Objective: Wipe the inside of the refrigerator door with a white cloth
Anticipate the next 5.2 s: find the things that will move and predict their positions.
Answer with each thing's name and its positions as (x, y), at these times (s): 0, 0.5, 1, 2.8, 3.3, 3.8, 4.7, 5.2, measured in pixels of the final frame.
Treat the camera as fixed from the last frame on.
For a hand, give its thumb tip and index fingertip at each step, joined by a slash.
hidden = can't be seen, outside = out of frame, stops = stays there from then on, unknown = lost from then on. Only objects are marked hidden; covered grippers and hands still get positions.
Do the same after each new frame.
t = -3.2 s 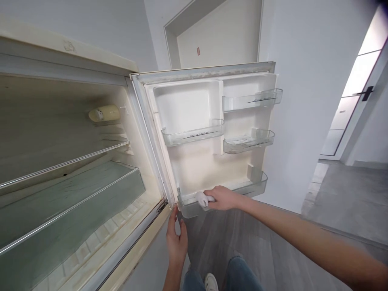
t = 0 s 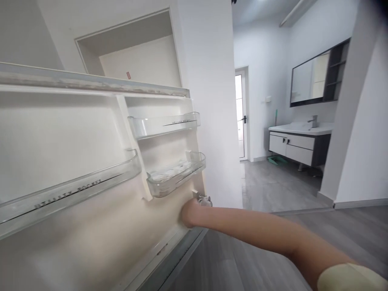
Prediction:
white cloth: (205, 200) (184, 231) outside hidden (211, 219) (188, 246) outside outside
right hand: (186, 227)/(182, 228) (177, 234)/(183, 236) outside unknown

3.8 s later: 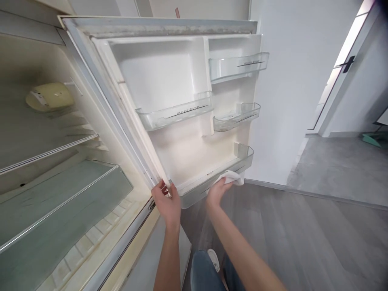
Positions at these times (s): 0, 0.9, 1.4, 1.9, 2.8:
white cloth: (231, 178) (197, 193) (190, 207) (185, 204) (252, 169)
right hand: (220, 182)/(232, 180) (182, 211)/(183, 196) (188, 226)/(180, 222) (184, 196)/(178, 188) (254, 164)/(249, 155)

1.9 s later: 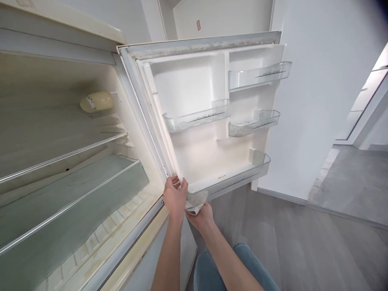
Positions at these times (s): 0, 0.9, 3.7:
white cloth: (196, 201) (267, 176) hidden
right hand: (197, 194)/(191, 186) (270, 171)/(264, 161) unknown

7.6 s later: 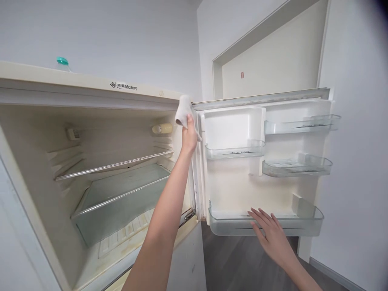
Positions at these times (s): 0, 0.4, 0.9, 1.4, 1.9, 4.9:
white cloth: (206, 175) (196, 137) (198, 173) (200, 207) (203, 227) outside
right hand: (251, 225)/(247, 213) (251, 225)/(247, 212) (251, 227)/(247, 214) (252, 229)/(247, 215) (251, 229)/(247, 215) outside

